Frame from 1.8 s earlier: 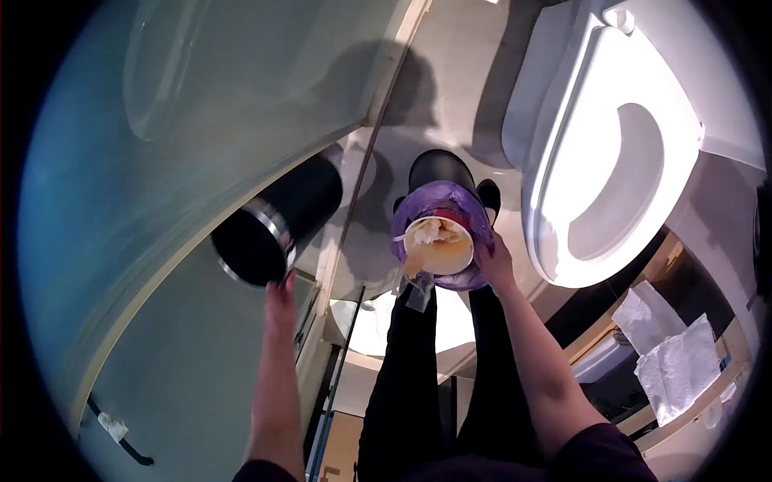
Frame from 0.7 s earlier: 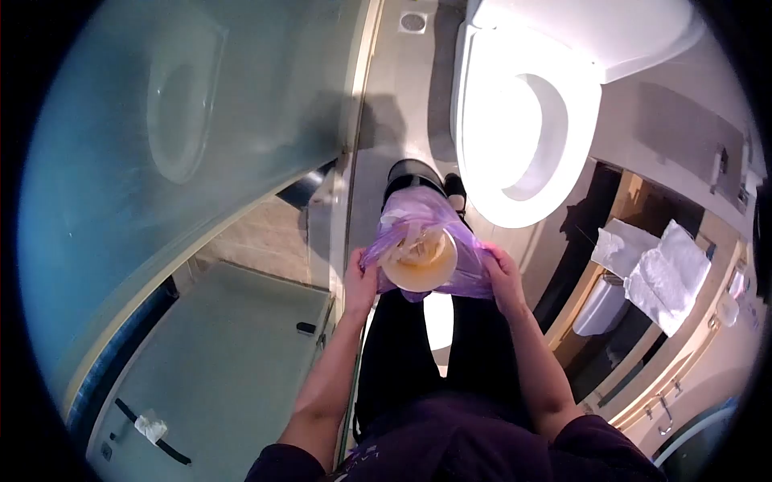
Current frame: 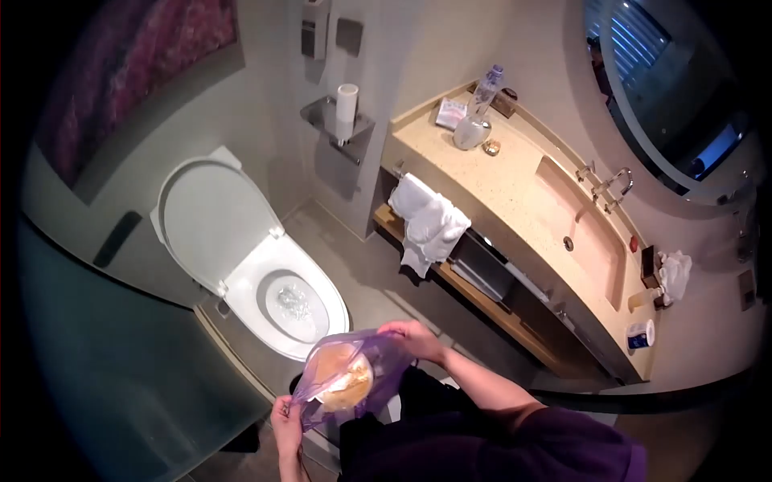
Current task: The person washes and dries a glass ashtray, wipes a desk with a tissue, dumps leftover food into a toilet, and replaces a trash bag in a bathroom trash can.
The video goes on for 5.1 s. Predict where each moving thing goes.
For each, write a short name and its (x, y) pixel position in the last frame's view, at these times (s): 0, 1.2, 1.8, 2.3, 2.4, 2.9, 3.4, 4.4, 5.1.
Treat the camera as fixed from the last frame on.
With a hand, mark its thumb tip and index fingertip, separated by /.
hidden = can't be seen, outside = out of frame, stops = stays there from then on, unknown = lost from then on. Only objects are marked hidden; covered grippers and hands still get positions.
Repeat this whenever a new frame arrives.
purple trash bag holding a noodle cup: (350, 376) (537, 325) (593, 404) (617, 447) (612, 452) (631, 468) (648, 460) (682, 388) (686, 335)
left hand: (295, 401)/(297, 402) (523, 341)/(531, 339) (595, 403)/(595, 407) (620, 436)/(620, 439) (619, 442)/(619, 446) (637, 458)/(634, 459) (651, 453)/(647, 454) (676, 390)/(679, 384) (681, 339)/(682, 334)
right hand: (390, 339)/(379, 337) (539, 335)/(535, 331) (585, 414)/(596, 417) (610, 458)/(617, 457) (598, 468)/(599, 469) (633, 481)/outside (647, 467)/(651, 467) (689, 387)/(689, 385) (695, 338)/(694, 337)

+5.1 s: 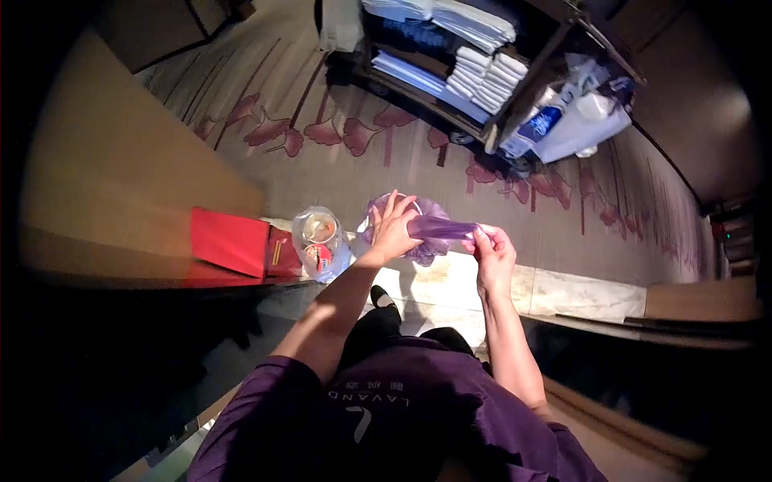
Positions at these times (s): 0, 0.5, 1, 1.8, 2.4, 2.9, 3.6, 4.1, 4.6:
purple trash bag holding a noodle cup: (413, 229) (413, 135) (435, 92) (341, 206) (313, 249) (326, 258) (319, 249) (316, 236) (316, 236)
clear plastic bag of rubbish: (320, 242) (320, 242) (320, 242) (320, 242) (320, 242) (315, 233) (300, 228) (321, 233) (321, 233)
left hand: (419, 241)/(417, 219) (457, 96)/(448, 94) outside (325, 190)/(314, 184) (299, 244)/(292, 243) (322, 242)/(316, 238) (317, 233)/(308, 228) (345, 254)/(338, 250) (372, 103)/(363, 114)
right hand: (476, 230)/(475, 227) (438, 173)/(436, 169) outside (333, 186)/(324, 180) (306, 213)/(300, 211) (306, 219)/(305, 217) (301, 217)/(293, 213) (430, 87)/(425, 80) outside

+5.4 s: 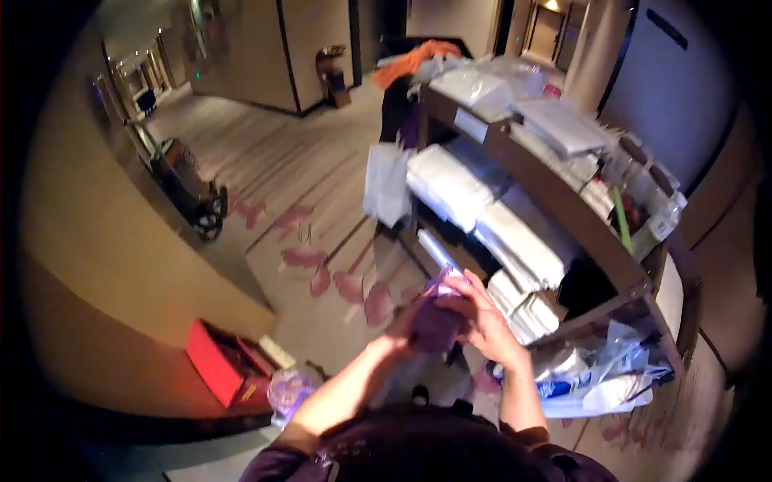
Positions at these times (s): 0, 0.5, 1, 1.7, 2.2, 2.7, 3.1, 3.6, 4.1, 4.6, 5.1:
roll of purple trash bags: (437, 313) (418, 354) (417, 377) (492, 334) (571, 160) (546, 148) hidden hidden hidden hidden hidden
empty purple trash bag: hidden (483, 341) (537, 403) (496, 371) (502, 354) (398, 396) outside outside hidden hidden hidden
left hand: (427, 286)/(452, 292) (402, 325)/(436, 327) (424, 358)/(435, 366) (499, 352)/(503, 327) (564, 133)/(548, 134) (382, 402)/(380, 394) outside outside unknown
right hand: (470, 320)/(451, 294) (507, 338)/(507, 335) (657, 404)/(656, 402) (503, 351)/(508, 348) (515, 338)/(514, 341) (397, 392)/(395, 383) outside outside unknown

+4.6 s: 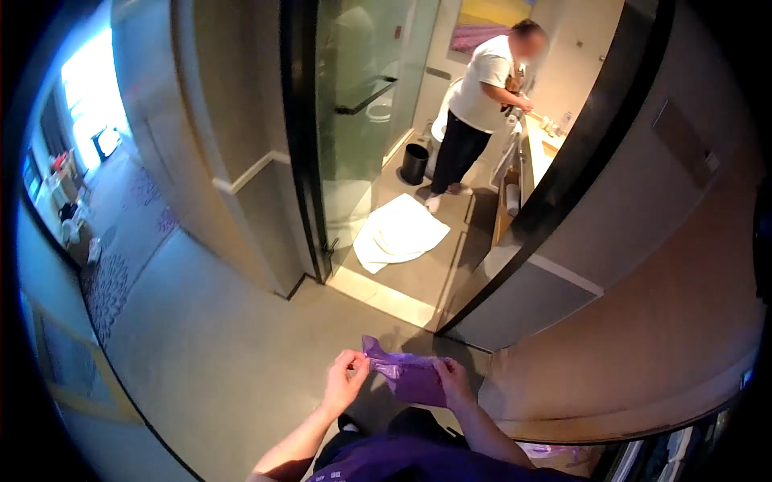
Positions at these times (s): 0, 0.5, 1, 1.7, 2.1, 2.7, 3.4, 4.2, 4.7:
empty purple trash bag: (408, 375) (416, 306) (442, 367) (498, 394) (500, 407) (489, 408) (474, 406) (439, 215) (422, 239)
left hand: (367, 364)/(363, 363) (408, 304)/(414, 275) (429, 357)/(445, 350) (447, 372)/(450, 376) (411, 405)/(403, 399) (483, 411)/(484, 411) (409, 402)/(401, 400) (397, 189)/(393, 196) (390, 214)/(387, 222)
right hand: (435, 360)/(433, 360) (415, 289)/(410, 284) (480, 346)/(469, 345) (564, 373)/(552, 371) (589, 365)/(572, 363) (495, 420)/(497, 417) (533, 389)/(532, 387) (490, 200)/(485, 208) (464, 228)/(462, 233)

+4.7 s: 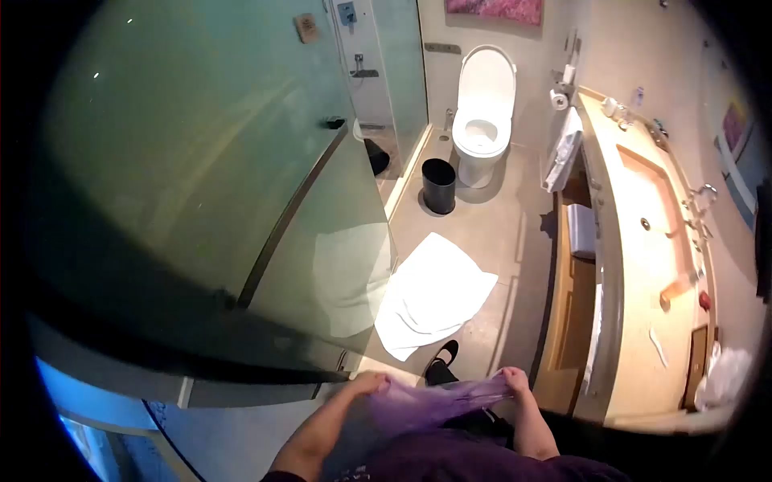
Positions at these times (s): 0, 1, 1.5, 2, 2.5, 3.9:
empty purple trash bag: (437, 404) (471, 131) (436, 147) (435, 169) (438, 180) (444, 189)
left hand: (386, 373)/(386, 377) (464, 81)/(476, 84) (410, 109)/(415, 114) (410, 140)/(408, 140) (419, 185)/(419, 191) (436, 197)/(435, 198)
right hand: (503, 365)/(502, 368) (454, 168)/(456, 166) (443, 176)/(443, 173) (433, 194)/(435, 185) (448, 166)/(445, 175) (458, 199)/(459, 202)

